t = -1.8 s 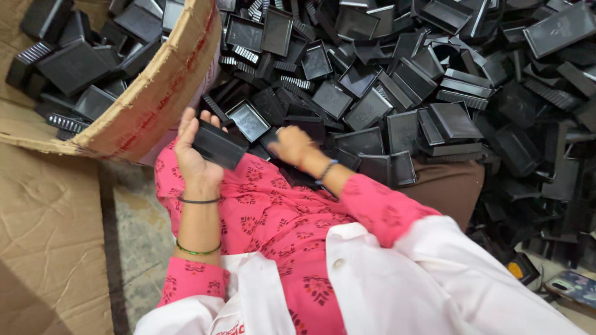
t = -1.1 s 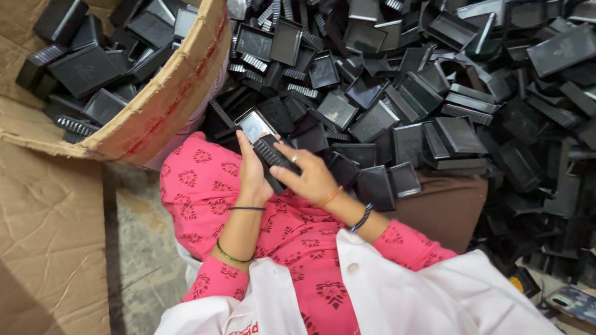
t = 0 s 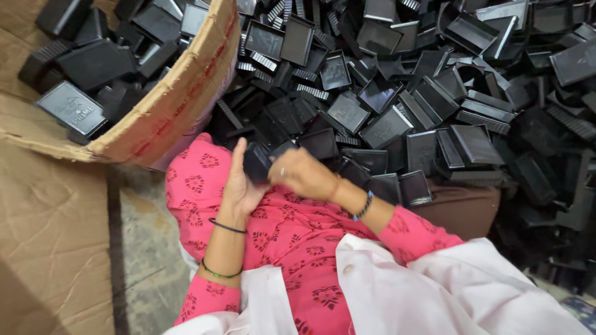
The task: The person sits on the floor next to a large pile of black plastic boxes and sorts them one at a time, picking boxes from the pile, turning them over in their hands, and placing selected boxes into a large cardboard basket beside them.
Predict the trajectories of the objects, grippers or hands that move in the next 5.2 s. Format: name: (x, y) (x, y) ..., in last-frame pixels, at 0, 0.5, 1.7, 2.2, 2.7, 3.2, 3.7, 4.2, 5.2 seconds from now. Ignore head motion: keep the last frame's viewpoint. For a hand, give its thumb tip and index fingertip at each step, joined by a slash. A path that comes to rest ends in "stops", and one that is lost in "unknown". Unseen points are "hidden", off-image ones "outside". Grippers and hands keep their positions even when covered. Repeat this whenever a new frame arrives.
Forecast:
black plastic box: (261, 162) (275, 182) (107, 54) (123, 74) stops
black plastic box: hidden hidden hidden hidden (257, 174) (286, 171) (273, 170) (86, 49) (110, 25)
left hand: (239, 142)/(258, 143) (261, 145)/(272, 149) (64, 37)/(127, 27) (248, 156)/(262, 156) (245, 152)/(245, 142) (250, 142)/(280, 143) (229, 144)/(265, 145) (113, 92)/(163, 95) (210, 157)/(220, 141)
right hand: (277, 177)/(276, 173) (318, 148)/(320, 135) (312, 153)/(311, 139) (321, 203)/(323, 187) (299, 168)/(300, 154) (307, 173)/(306, 153) (287, 204)/(287, 169) (298, 160)/(305, 145) (245, 158)/(248, 159)

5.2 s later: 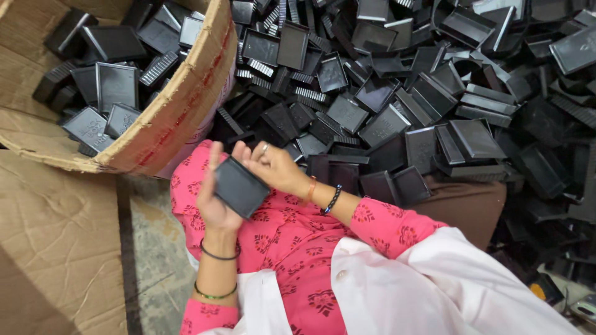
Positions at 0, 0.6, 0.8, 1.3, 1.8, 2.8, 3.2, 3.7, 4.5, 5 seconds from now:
black plastic box half: (240, 187) (233, 184) (258, 179) (275, 165) (108, 70) (115, 96) (115, 96) (115, 96) hidden hidden
ribbed black plastic box half: hidden (287, 165) (283, 149) (277, 164) hidden hidden hidden hidden hidden hidden
black plastic box: hidden hidden hidden hidden hidden (290, 157) (286, 160) (77, 92) (77, 92) hidden
left hand: (213, 163)/(223, 147) (185, 160)/(225, 145) (217, 151)/(253, 138) (243, 142)/(263, 151) (243, 127)/(255, 149) (255, 135)/(284, 130) (255, 137)/(271, 147) (251, 130)/(252, 134) (280, 147)/(291, 144) (260, 142)/(282, 130)
right hand: (248, 162)/(251, 164) (299, 178)/(279, 154) (286, 172)/(286, 143) (288, 201)/(294, 179) (358, 144)/(361, 142) (301, 170)/(302, 142) (299, 191)/(300, 170) (318, 132)/(327, 120) (305, 172)/(314, 152) (294, 183)/(295, 152)

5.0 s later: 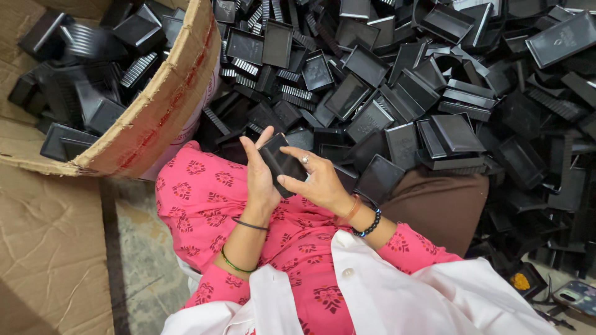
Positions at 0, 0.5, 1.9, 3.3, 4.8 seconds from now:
black plastic box: (282, 164) (65, 81) (41, 95) stops
black plastic box: hidden hidden (283, 156) (111, 76) (111, 76)
left hand: (247, 142)/(269, 129) (84, 99)/(149, 94) (261, 136)/(277, 134) (266, 128)/(268, 121) (270, 147)/(264, 128)
right hand: (282, 181)/(283, 151) (350, 137)/(360, 106) (286, 176)/(289, 148) (379, 157)/(391, 135) (290, 164)/(284, 142)

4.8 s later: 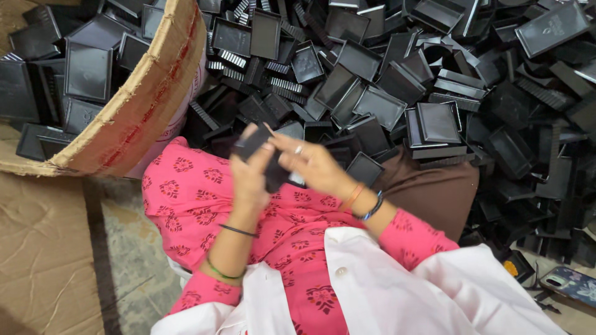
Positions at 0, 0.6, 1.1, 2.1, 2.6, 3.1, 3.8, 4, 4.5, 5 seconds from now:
black plastic box: (263, 154) (48, 47) (31, 29) (31, 29) (31, 29) hidden hidden hidden hidden hidden
black plastic box: hidden (263, 149) (229, 157) (278, 156) (264, 155) (60, 55) (93, 64) stops
black plastic box: hidden hidden hidden hidden (291, 137) (270, 143) (253, 182) (266, 157) (263, 148) (55, 76)
black plastic box half: hidden hidden hidden hidden hidden hidden (285, 139) (269, 148) hidden hidden
left hand: (260, 141)/(254, 122) (213, 132)/(209, 122) (207, 133)/(208, 124) (229, 137)/(255, 121) (273, 145)/(260, 131) (175, 118)/(187, 122) (237, 147)/(241, 141) (241, 137)/(258, 129) (242, 134)/(249, 117) (123, 98)/(147, 102)
right hand: (281, 159)/(274, 136) (275, 145)/(278, 145) (274, 158)/(272, 157) (278, 178)/(283, 143) (279, 166)/(276, 144) (272, 157)/(273, 156) (290, 155)/(292, 141) (270, 170)/(275, 141) (266, 177)/(270, 142) (289, 171)/(289, 169)

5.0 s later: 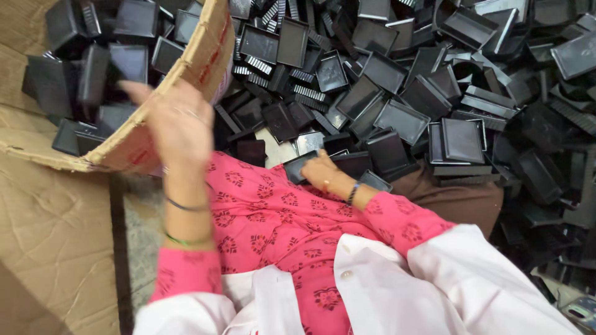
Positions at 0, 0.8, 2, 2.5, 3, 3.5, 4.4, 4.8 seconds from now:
black plastic box: (93, 76) (128, 65) stops
black plastic box: (300, 167) (274, 188) (93, 99) stops
ribbed black plastic box half: hidden (275, 150) (89, 99) (89, 99) (89, 99) (89, 99) (89, 99) hidden
black plastic box: hidden hidden (285, 165) (222, 141) (72, 39) stops
left hand: (153, 99)/(175, 104) (235, 153)/(273, 158) (243, 140)/(273, 128) (166, 119)/(169, 126) (237, 155)/(224, 148) (247, 154)/(221, 142) (182, 209)/(183, 208) (193, 187)/(200, 184)
right hand: (304, 176)/(304, 175) (303, 157)/(293, 140) (288, 184)/(291, 149) (277, 165)/(273, 136) (301, 138)/(291, 124) (399, 231)/(408, 195) (371, 209)/(372, 175) (271, 127)/(267, 112)

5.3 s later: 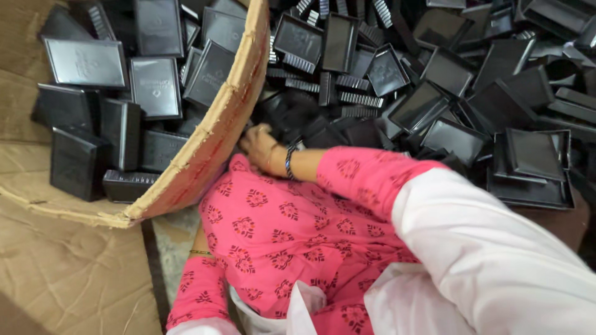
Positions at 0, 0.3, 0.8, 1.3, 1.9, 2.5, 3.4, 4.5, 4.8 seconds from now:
black plastic box: hidden hidden hidden (384, 169) (332, 185) (341, 189) (296, 171) (323, 194) (261, 148)
ribbed black plastic box half: hidden hidden (508, 202) (497, 194) (364, 171) hidden hidden hidden hidden
left hand: (213, 206)/(222, 199) (215, 212)/(224, 203) (302, 194)/(293, 183) (385, 175)/(366, 161) (299, 157)/(327, 143) (306, 156)/(295, 156) (284, 158)/(272, 150) (278, 161)/(311, 159) (200, 142)/(231, 148)
right hand: (255, 163)/(254, 155) (318, 141)/(317, 137) (512, 222)/(519, 182) (491, 217)/(505, 186) (361, 193)/(365, 161) (364, 215)/(367, 191) (336, 169)/(335, 145) (337, 235)/(342, 195) (351, 199)/(350, 177)

